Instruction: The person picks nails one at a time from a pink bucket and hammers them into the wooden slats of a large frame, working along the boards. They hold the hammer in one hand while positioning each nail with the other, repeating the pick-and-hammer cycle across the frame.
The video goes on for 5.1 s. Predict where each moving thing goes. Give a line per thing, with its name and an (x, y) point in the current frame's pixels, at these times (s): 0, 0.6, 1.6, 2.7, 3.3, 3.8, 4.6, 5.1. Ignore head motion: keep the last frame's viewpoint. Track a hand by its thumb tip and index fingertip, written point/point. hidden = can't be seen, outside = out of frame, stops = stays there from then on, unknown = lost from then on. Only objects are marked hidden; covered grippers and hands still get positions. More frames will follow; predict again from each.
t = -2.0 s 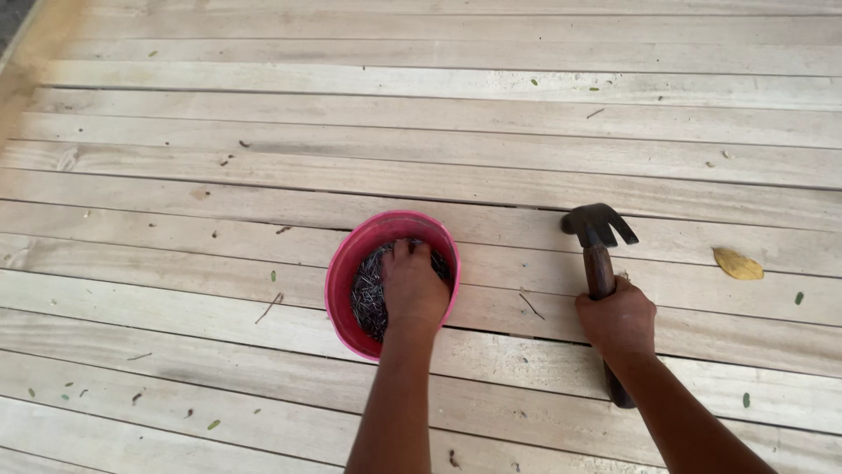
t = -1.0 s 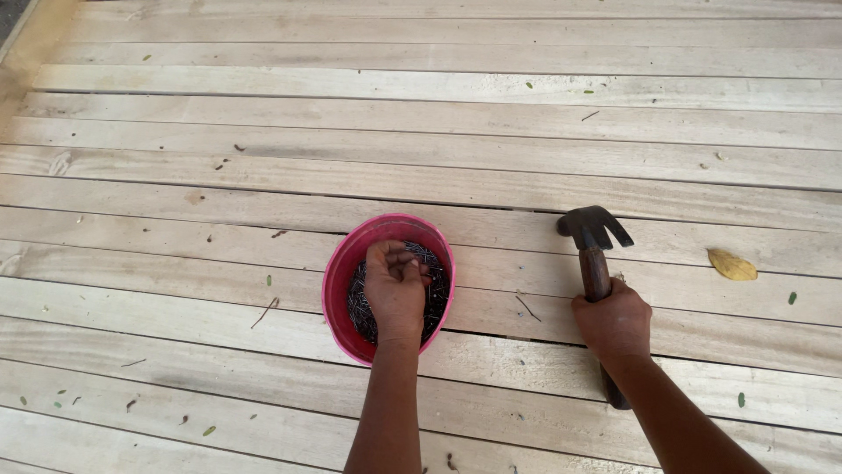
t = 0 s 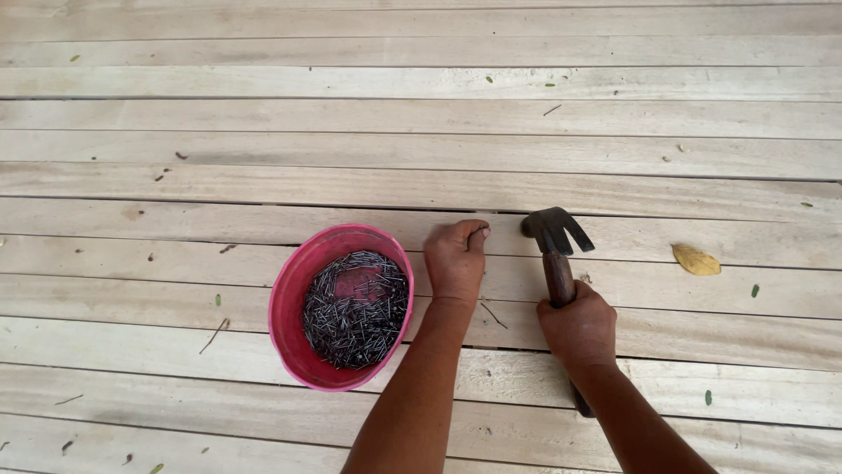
claw hammer: (559, 279) (535, 294) (542, 320) (547, 295) (553, 285) (549, 278) (567, 296) (577, 332)
pink bucket of nails: (342, 307) (342, 307) (342, 307) (342, 307) (342, 307) (342, 307) (342, 307) (380, 268)
small steel nail: (485, 232) (448, 254) (491, 287) hidden (517, 229) stops
left hand: (484, 229)/(483, 224) (466, 242)/(462, 241) (488, 269)/(488, 265) (482, 250)/(487, 242) (480, 246)/(486, 240) (483, 241)/(489, 235) (486, 262)/(490, 229) (410, 262)/(412, 246)
right hand: (544, 301)/(556, 306) (521, 318)/(530, 324) (524, 344)/(542, 345) (526, 321)/(543, 322) (527, 306)/(539, 302) (524, 298)/(540, 305) (542, 313)/(558, 317) (557, 354)/(569, 357)

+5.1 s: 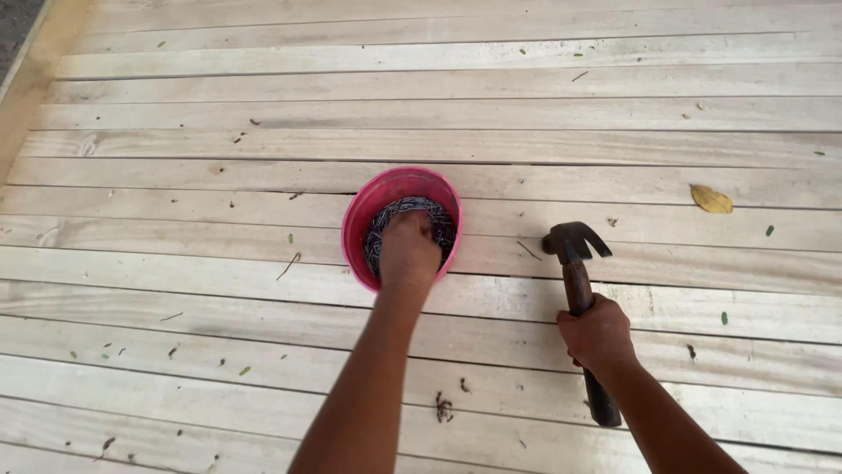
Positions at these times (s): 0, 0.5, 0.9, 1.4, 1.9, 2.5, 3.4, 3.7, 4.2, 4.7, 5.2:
claw hammer: (579, 296) (579, 332) (579, 365) (582, 357) (518, 347) (429, 393) (408, 419) (401, 424) (377, 471) outside outside
pink bucket of nails: (401, 229) (396, 237) (358, 294) (349, 309) (375, 300) (279, 310) (247, 342) (255, 333) (257, 343) (248, 397) (225, 453)
left hand: (427, 232)/(429, 219) (410, 269)/(408, 255) (379, 328)/(373, 313) (371, 343)/(363, 325) (388, 330)/(375, 311) (289, 338)/(281, 318) (259, 372)/(260, 355) (268, 363)/(268, 345) (270, 377)/(276, 365) (255, 431)/(262, 413) outside
right hand: (560, 315)/(571, 319) (555, 353)/(569, 358) (559, 386)/(573, 389) (556, 380)/(575, 388) (485, 363)/(506, 374) (402, 406)/(421, 411) (380, 435)/(398, 438) (373, 440)/(391, 444) outside outside outside

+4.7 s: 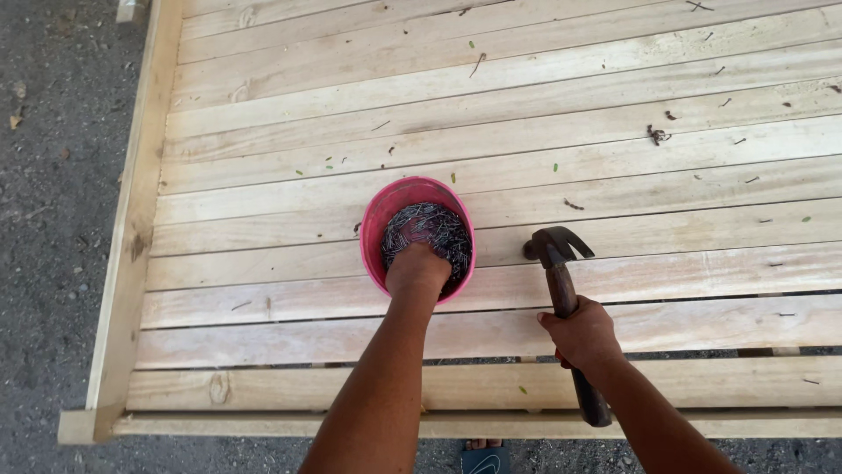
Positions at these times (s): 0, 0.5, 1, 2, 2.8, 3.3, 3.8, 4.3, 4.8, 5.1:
claw hammer: (563, 296) (572, 332) (573, 350) (571, 355) stops
pink bucket of nails: (418, 241) (411, 287) (410, 295) (410, 295) (410, 295) (410, 295) (410, 295) (410, 295) (408, 297) (391, 254)
small steel nail: hidden hidden hidden hidden hidden (430, 314) (427, 317) (430, 310) (459, 329) (476, 341)
left hand: (435, 265)/(430, 257) (433, 313)/(437, 306) (423, 313)/(431, 299) (420, 313)/(426, 296) (436, 330)/(427, 296) (426, 311)/(429, 303) (421, 317)/(420, 291) (427, 308)/(427, 298) (452, 316)/(450, 300) (428, 264)/(425, 248)
right hand: (538, 316)/(554, 322) (552, 358)/(568, 354) (554, 374)/(569, 370) (556, 382)/(569, 368) (553, 382)/(567, 371) (553, 382)/(566, 374) (554, 383)/(569, 369) (553, 383)/(567, 367) (551, 385)/(566, 372) (552, 384)/(565, 376)

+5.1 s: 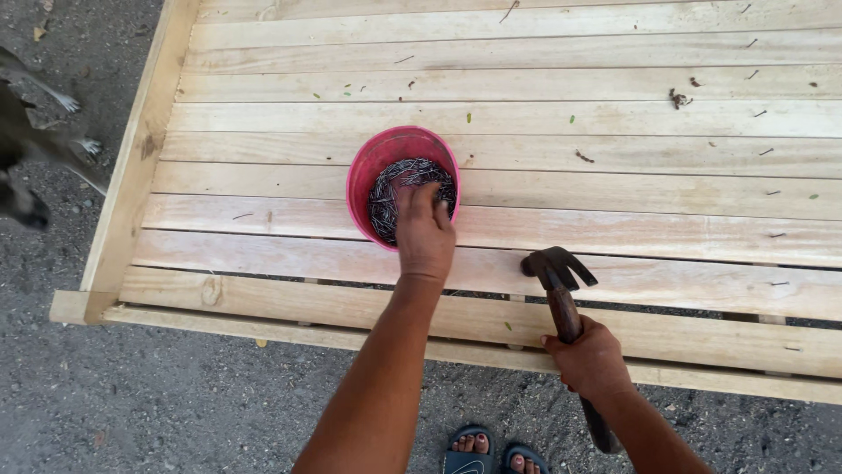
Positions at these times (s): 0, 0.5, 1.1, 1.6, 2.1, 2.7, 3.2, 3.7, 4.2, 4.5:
claw hammer: (564, 319) (571, 336) (577, 360) (575, 365) (575, 371) (578, 380) (577, 374) (565, 376) stops
small steel nail: (476, 286) (499, 308) (520, 307) (519, 311) (522, 315) stops
left hand: (438, 202)/(437, 185) (496, 304)/(501, 299) (512, 308)/(513, 304) (513, 307)/(516, 306) (517, 315)/(519, 314) (521, 314)/(518, 315) (481, 319)/(484, 291) stops
right hand: (543, 340)/(557, 336) (550, 362)/(563, 358) (554, 383)/(571, 379) (555, 388)/(570, 382) (551, 392)/(572, 392) (553, 395)/(567, 398) (551, 389)/(574, 401) (546, 395)/(562, 396) (542, 392)/(560, 390) (548, 398)/(561, 395)

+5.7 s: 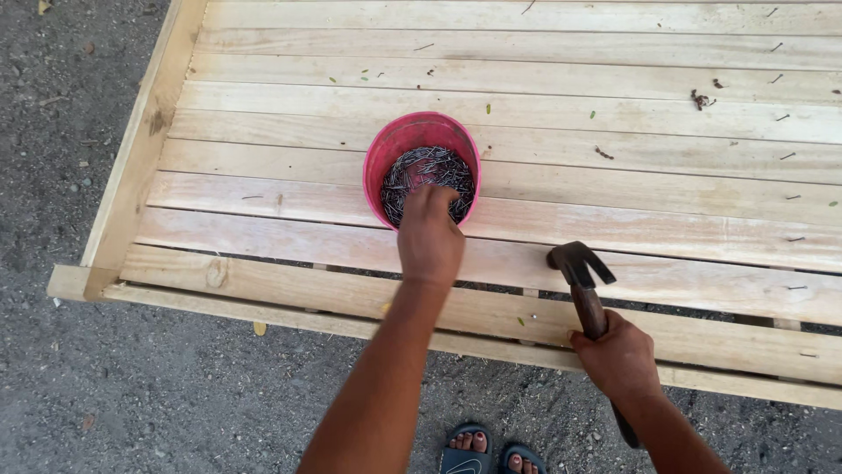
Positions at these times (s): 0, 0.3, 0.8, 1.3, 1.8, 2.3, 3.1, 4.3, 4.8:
small steel nail: hidden hidden hidden hidden (433, 199) (448, 198) (473, 197) (538, 257) (537, 259)
left hand: (447, 219)/(453, 197) (436, 210)/(434, 198) (437, 196)/(439, 187) (431, 204)/(424, 174) (433, 206)/(435, 186) (443, 213)/(455, 212) (463, 199)/(470, 191) (530, 263)/(532, 258) (530, 264)/(531, 263)

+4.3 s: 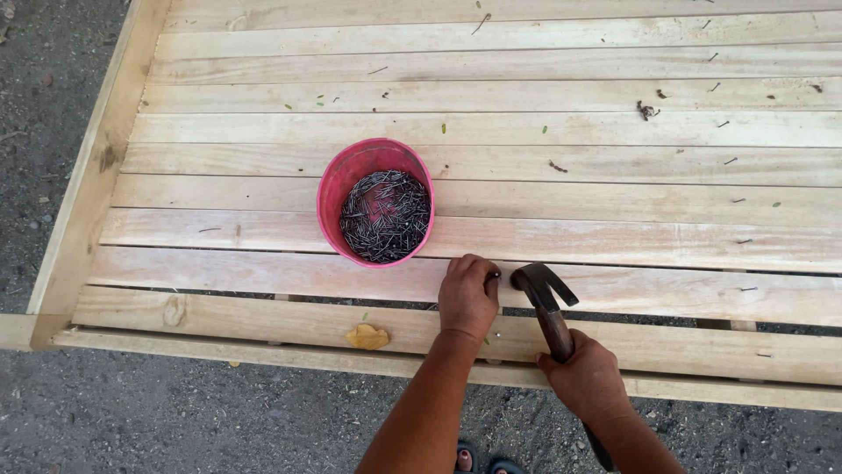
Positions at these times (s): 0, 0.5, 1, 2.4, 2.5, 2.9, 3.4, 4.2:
claw hammer: (556, 336) (557, 330) (551, 327) (556, 320) (553, 329) (561, 311) stops
left hand: (494, 279)/(495, 274) (495, 280)/(495, 279) (486, 278)/(489, 276) (483, 278)/(489, 277) (483, 278)/(488, 277) (444, 231)/(449, 225) (414, 228)/(419, 225) (415, 218)/(419, 206)
right hand: (538, 358)/(557, 349) (534, 349)/(549, 353) (532, 347)/(550, 335) (537, 342)/(551, 342) (533, 344)/(544, 327) (546, 338)/(561, 329) (550, 324)/(560, 320) (553, 324)/(564, 328)

